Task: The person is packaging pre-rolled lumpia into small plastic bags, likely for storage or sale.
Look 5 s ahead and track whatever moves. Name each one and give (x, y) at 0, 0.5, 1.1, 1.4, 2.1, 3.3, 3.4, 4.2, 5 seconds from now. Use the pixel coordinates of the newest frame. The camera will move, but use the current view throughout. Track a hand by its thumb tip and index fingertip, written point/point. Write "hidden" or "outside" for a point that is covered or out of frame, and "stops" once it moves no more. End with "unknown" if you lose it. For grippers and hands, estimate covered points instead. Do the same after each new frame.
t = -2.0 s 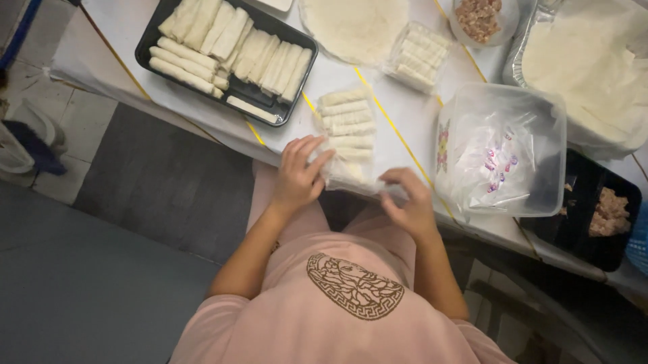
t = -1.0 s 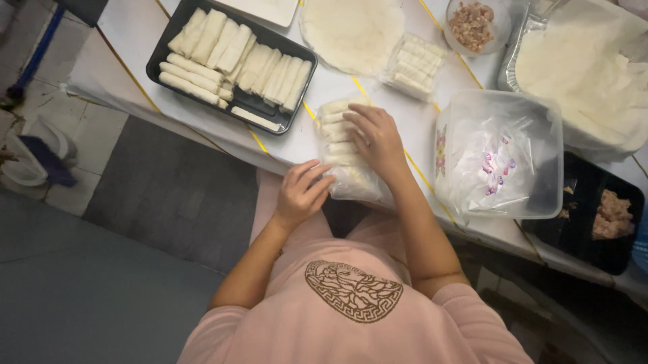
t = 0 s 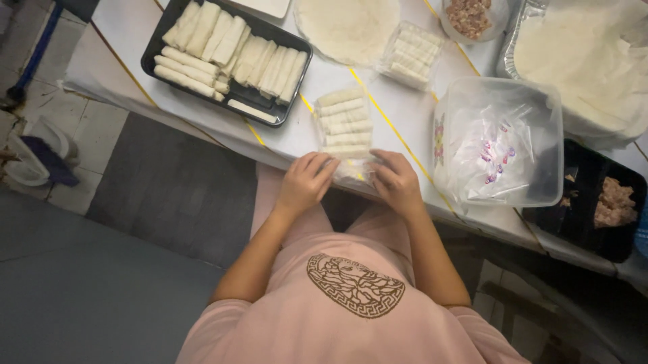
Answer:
clear bag of lumpia: (344, 133) (346, 126) (346, 127) (346, 119) (347, 124) (348, 123) (348, 121) (348, 119) (357, 109)
left hand: (334, 174)/(338, 161) (347, 173)/(347, 157) (334, 173)/(336, 166) (325, 134)/(328, 126) (335, 176)/(334, 165) (331, 146)/(339, 134) (333, 138)/(335, 122) (328, 109)/(327, 95) (331, 94)/(339, 83)
right hand: (374, 173)/(370, 168) (367, 165)/(364, 164) (368, 175)/(364, 170) (369, 126)/(369, 131) (373, 169)/(377, 169) (374, 125)/(373, 127) (365, 117)/(368, 117) (369, 91)/(368, 84) (380, 113)/(394, 108)

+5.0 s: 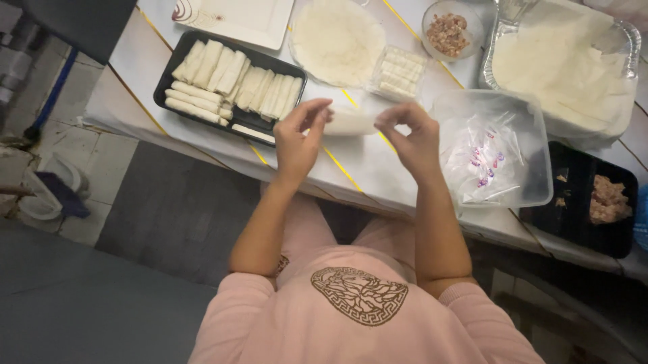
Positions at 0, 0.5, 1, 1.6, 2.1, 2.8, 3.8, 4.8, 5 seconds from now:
clear bag of lumpia: (350, 122) (341, 147) (356, 128) (354, 124) (345, 121) (335, 129) (342, 134) (338, 148) (336, 140)
left hand: (325, 111)/(332, 100) (359, 91)/(363, 76) (343, 130)/(346, 117) (353, 144)/(346, 127) (351, 139)/(331, 121) (332, 131)/(328, 115) (330, 143)/(336, 120) (310, 133)/(340, 124) (306, 133)/(339, 125)
right hand: (371, 125)/(383, 120) (340, 156)/(339, 125) (371, 109)/(366, 107) (356, 132)/(359, 113) (345, 147)/(369, 100) (348, 159)/(360, 118) (414, 96)/(434, 93) (353, 147)/(341, 125) (325, 192)/(322, 151)

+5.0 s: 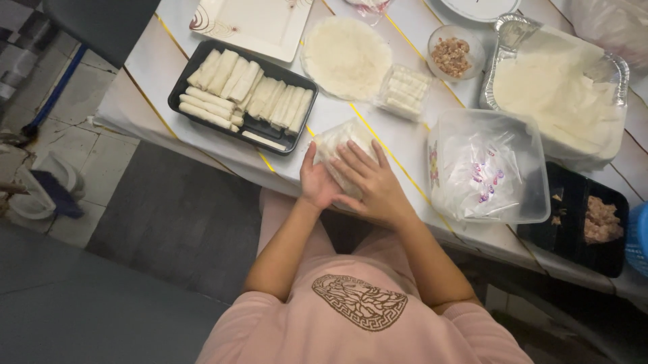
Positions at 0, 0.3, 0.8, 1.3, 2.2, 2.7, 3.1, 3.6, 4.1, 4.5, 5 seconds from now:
clear bag of lumpia: (342, 152) (346, 146) (367, 115) (408, 81) (410, 88) stops
empty clear plastic bag: hidden hidden hidden hidden hidden (523, 166) (462, 177) (413, 193) (408, 169) (494, 147) (474, 169)
printed pack of plastic bags: (484, 177) (484, 177) (484, 177) (484, 177) (484, 177) (484, 177) (484, 177) (484, 177) (484, 177) (511, 172) (582, 171)
left hand: (313, 144)/(345, 137) (309, 145)/(347, 137) (298, 139)/(319, 121) (301, 139)/(319, 122) (300, 141)/(321, 124) (370, 155)/(369, 135) (434, 183)/(435, 165) (388, 170)/(389, 175) (380, 162)/(376, 130) (493, 141)/(496, 107) (465, 168)/(471, 167)
right hand: (331, 201)/(330, 162) (339, 173)/(336, 148) (385, 117)/(394, 96) (432, 90)/(441, 73) (461, 177)/(483, 153) (554, 150)/(547, 153) (501, 159)/(508, 154) (482, 155)/(479, 162) (441, 190)/(439, 176) (516, 191)/(520, 185) (606, 180)/(614, 174)

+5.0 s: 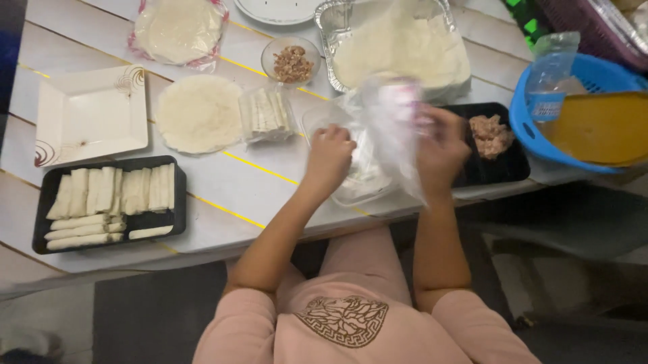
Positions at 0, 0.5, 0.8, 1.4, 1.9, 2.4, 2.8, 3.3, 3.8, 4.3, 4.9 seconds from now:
empty clear plastic bag: (354, 152) (396, 169) (386, 166) (385, 172) (386, 159) (408, 156) (370, 147) (426, 111) (316, 130) (275, 125) (368, 162)
printed pack of plastic bags: (395, 126) (356, 138) (356, 138) (356, 138) (361, 137) (360, 139) (334, 157) (334, 157) (334, 157) (361, 152) (367, 164)
left hand: (347, 155)/(351, 152) (373, 193)/(381, 184) (349, 183)/(351, 180) (346, 188)/(350, 179) (373, 173)/(378, 160) (349, 162)/(346, 161) (351, 172)/(338, 142) (306, 156)/(305, 137) (294, 156)/(300, 124) (286, 151)/(254, 120) (347, 153)/(344, 150)
right hand: (421, 122)/(424, 113) (373, 150)/(372, 124) (406, 189)/(397, 158) (421, 158)/(426, 157) (398, 131)/(397, 131) (461, 109)/(463, 114) (402, 106)/(399, 109) (479, 110)/(489, 90) (314, 182)/(306, 164) (344, 180)/(340, 164) (371, 141)/(374, 141)

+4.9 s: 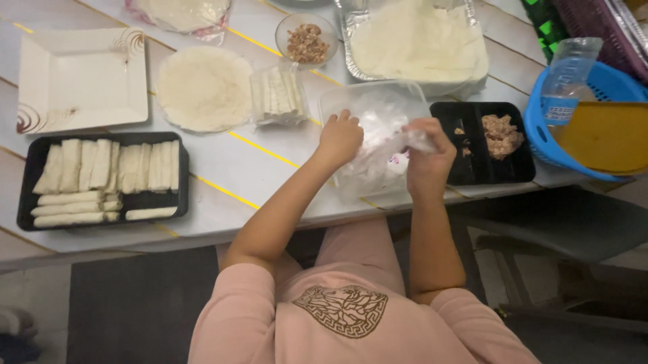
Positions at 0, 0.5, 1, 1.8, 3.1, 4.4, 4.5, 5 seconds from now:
empty clear plastic bag: (385, 152) (390, 129) (475, 106) (335, 175) (263, 197) (293, 214) (295, 225) (282, 220)
printed pack of plastic bags: (390, 157) (390, 157) (391, 144) (344, 164) stops
left hand: (357, 142)/(355, 138) (374, 165)/(375, 109) (345, 131)/(356, 126) (292, 195)/(292, 179) (215, 209)/(205, 197) (296, 221)/(293, 206) (293, 230)/(289, 214) (261, 225)/(248, 198)
right hand: (400, 131)/(403, 130) (417, 97)/(419, 102) (541, 133)/(551, 123) (408, 126)/(383, 119) (304, 150)/(307, 146) (312, 195)/(319, 152) (301, 231)/(296, 167) (293, 196)/(297, 199)

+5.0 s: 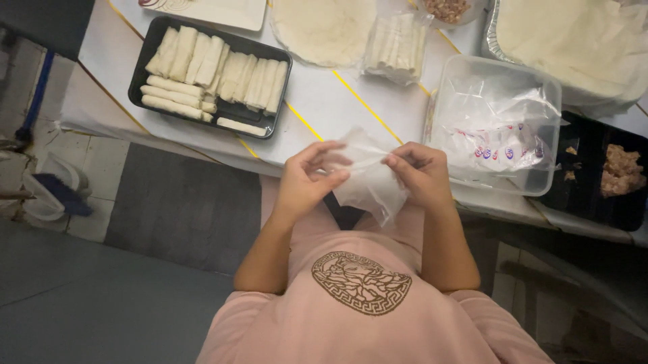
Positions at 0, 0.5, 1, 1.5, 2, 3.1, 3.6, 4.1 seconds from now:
empty clear plastic bag: (368, 177) (377, 175) (382, 170) (383, 167) (365, 164) (363, 157) (370, 167) (364, 130)
left hand: (350, 175)/(343, 144) (340, 156)/(336, 133) (327, 146)/(327, 114) (346, 172)/(343, 154) (350, 167)/(339, 153) (350, 169)/(360, 168) (353, 187)/(365, 171) (341, 176)/(346, 163)
right hand: (386, 157)/(387, 161) (399, 147)/(398, 151) (409, 142)/(407, 144) (404, 144)/(407, 140) (382, 153)/(399, 138) (386, 158)/(376, 165) (407, 159)/(412, 148) (405, 141)/(406, 127)

